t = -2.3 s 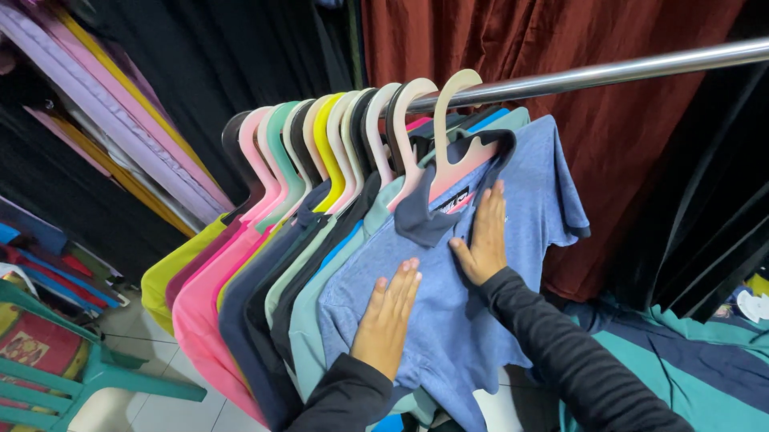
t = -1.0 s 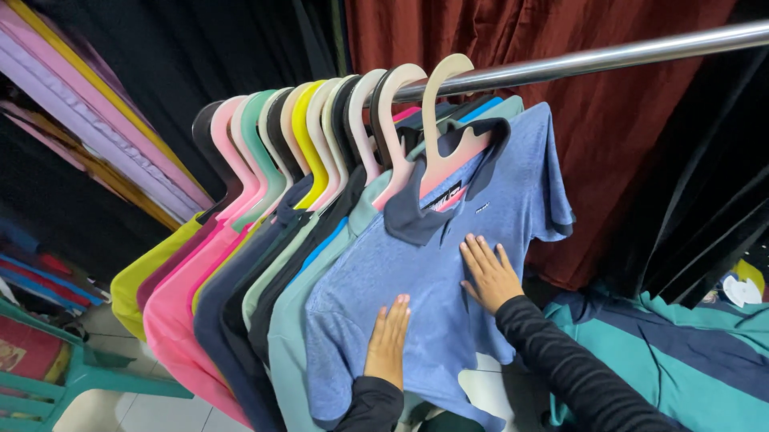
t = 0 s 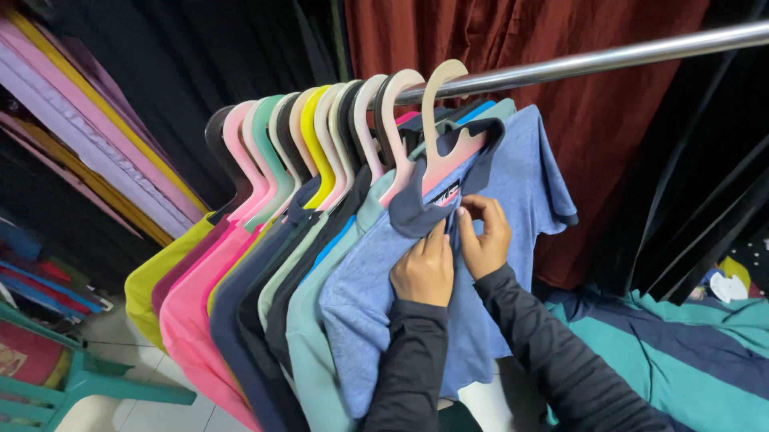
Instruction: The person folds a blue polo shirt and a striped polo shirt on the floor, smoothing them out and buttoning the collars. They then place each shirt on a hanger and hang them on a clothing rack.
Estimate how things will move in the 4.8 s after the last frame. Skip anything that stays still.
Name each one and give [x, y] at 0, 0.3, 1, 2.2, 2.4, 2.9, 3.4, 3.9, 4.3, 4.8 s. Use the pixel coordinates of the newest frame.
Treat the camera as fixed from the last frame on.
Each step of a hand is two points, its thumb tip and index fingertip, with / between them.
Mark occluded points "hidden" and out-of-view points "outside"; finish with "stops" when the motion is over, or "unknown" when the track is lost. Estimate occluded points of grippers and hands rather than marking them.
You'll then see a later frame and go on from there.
left hand: [442, 235]/[442, 222] [439, 228]/[439, 221] [435, 233]/[435, 230] [401, 346]/[414, 319] [438, 379]/[432, 325] [429, 305]/[422, 265] [452, 294]/[434, 258] [405, 294]/[396, 262] [402, 299]/[395, 266] [402, 313]/[404, 278]
right hand: [459, 208]/[462, 199] [450, 211]/[454, 208] [444, 229]/[449, 225] [455, 295]/[445, 265] [478, 289]/[473, 253] [467, 216]/[499, 175] [483, 178]/[517, 133] [471, 196]/[500, 153] [464, 235]/[489, 193] [449, 279]/[462, 238]

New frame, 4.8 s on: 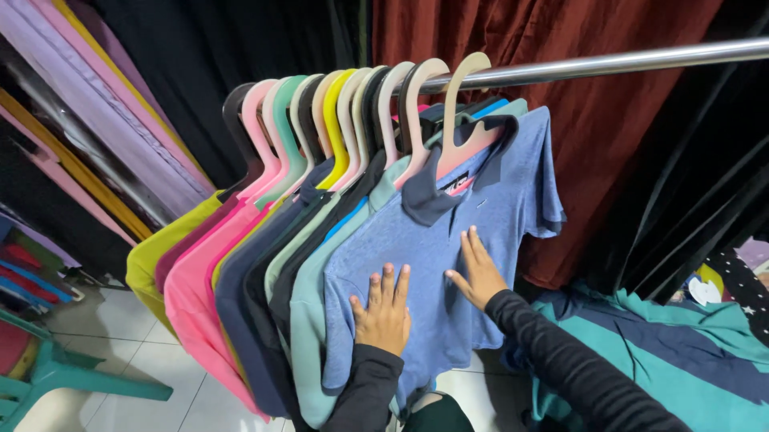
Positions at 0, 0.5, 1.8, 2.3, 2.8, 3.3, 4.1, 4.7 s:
teal and navy striped polo shirt: [661, 354] [661, 354] [692, 350] [671, 361] [701, 364] [688, 348] [668, 343] [674, 346]
left hand: [402, 302]/[407, 267] [448, 357]/[439, 311] [592, 336]/[598, 316] [604, 308]/[601, 300] [597, 342]/[594, 335] [594, 284]/[575, 283] [592, 349]/[588, 304] [579, 310]/[566, 302]
right hand: [449, 273]/[465, 234] [443, 303]/[454, 267] [695, 373]/[721, 359] [707, 364]/[729, 346] [765, 397]/outside [762, 375]/outside outside outside

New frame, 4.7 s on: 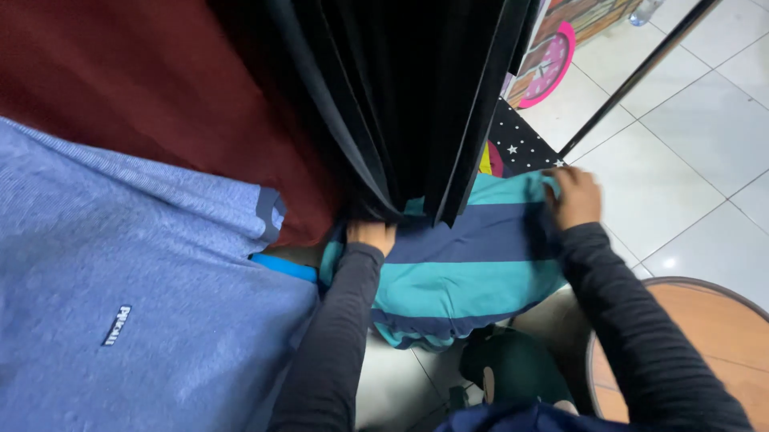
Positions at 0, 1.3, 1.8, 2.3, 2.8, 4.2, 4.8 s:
teal and navy striped polo shirt: [457, 252] [457, 251] [457, 256] [460, 253] [441, 276] [435, 391] [511, 331]
left hand: [394, 228]/[382, 225] [426, 252]/[401, 223] [425, 253]/[407, 225] [430, 252]/[402, 213] [455, 290]/[435, 270] [342, 421]/[339, 402] [341, 330]/[342, 288]
right hand: [549, 183]/[545, 166] [458, 250]/[471, 205] [426, 252]/[439, 214] [513, 186]/[508, 155] [481, 257]/[479, 252] [564, 262]/[557, 264] [740, 235]/[749, 236]

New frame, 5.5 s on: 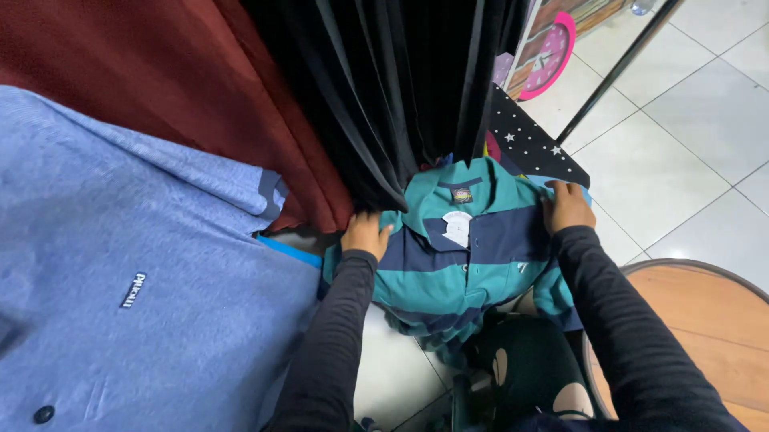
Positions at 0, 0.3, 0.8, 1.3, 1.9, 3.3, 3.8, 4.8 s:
left hand: [389, 229]/[378, 220] [373, 219]/[366, 223] [362, 208]/[350, 213] [374, 205]/[352, 209] [441, 227]/[434, 230] [430, 248]/[406, 218] [429, 249]/[406, 219] [431, 242]/[420, 206]
right hand: [544, 204]/[549, 189] [554, 217]/[562, 199] [572, 199]/[573, 196] [587, 176]/[594, 180] [508, 216]/[507, 210] [492, 229]/[511, 200] [496, 212]/[522, 187] [444, 227]/[477, 197]

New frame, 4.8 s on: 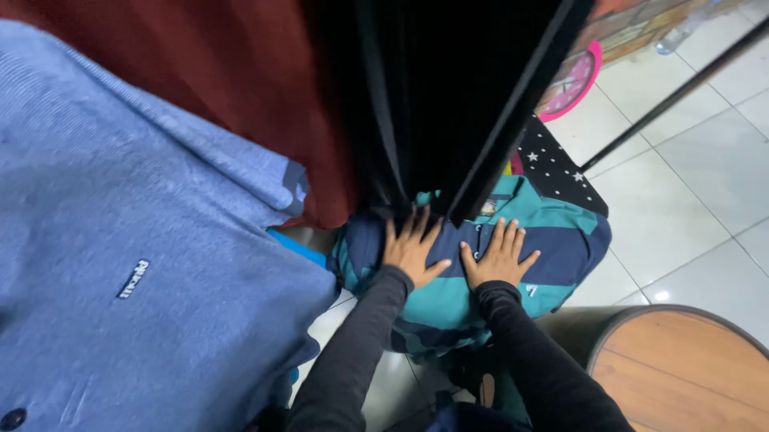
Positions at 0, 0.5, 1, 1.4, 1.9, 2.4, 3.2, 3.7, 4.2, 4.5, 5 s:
teal and navy striped polo shirt: [466, 264] [466, 264] [466, 264] [466, 264] [468, 272] [463, 286] [403, 406] [478, 355] [528, 382] [512, 325] [484, 264]
left hand: [448, 260]/[443, 221] [438, 239]/[421, 228] [417, 231]/[395, 220] [438, 256]/[407, 224] [434, 265]/[404, 232] [443, 276]/[411, 244] outside [365, 340]/[372, 327] [374, 354]/[382, 350] [409, 255]/[405, 253] [449, 272]/[431, 236]
right hand: [463, 247]/[502, 221] [464, 247]/[503, 222] [462, 250]/[502, 226] [465, 242]/[504, 217] [524, 236]/[535, 220] [528, 260]/[534, 250] [401, 349]/[382, 323] [627, 332]/[642, 321] [705, 395]/[701, 374] [647, 281]/[649, 268] [498, 253]/[516, 226]

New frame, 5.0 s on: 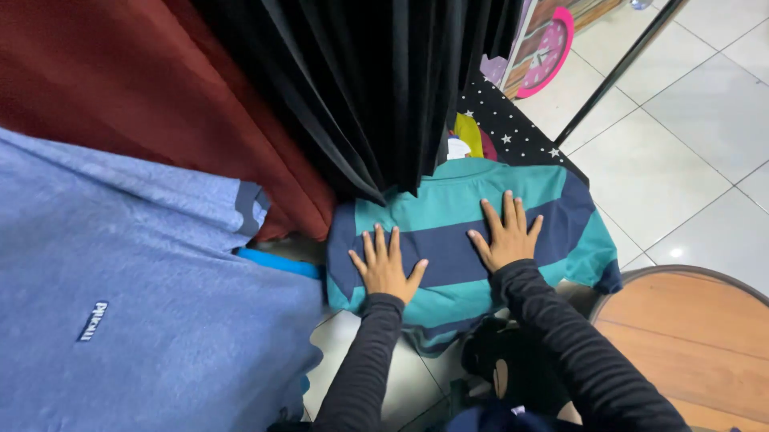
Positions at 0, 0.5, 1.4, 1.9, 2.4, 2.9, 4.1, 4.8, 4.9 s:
teal and navy striped polo shirt: [459, 246] [452, 252] [452, 252] [452, 252] [450, 263] [456, 279] [468, 296] stops
left hand: [425, 262]/[399, 230] [426, 263]/[393, 232] [425, 257]/[395, 233] [426, 260]/[392, 235] [402, 212]/[390, 204] [402, 292]/[407, 281] outside outside [560, 24]/[587, 13]
right hand: [470, 233]/[483, 203] [468, 232]/[481, 202] [463, 229]/[479, 198] [463, 234]/[480, 202] [525, 201]/[516, 167] [555, 284]/[548, 262] outside outside outside

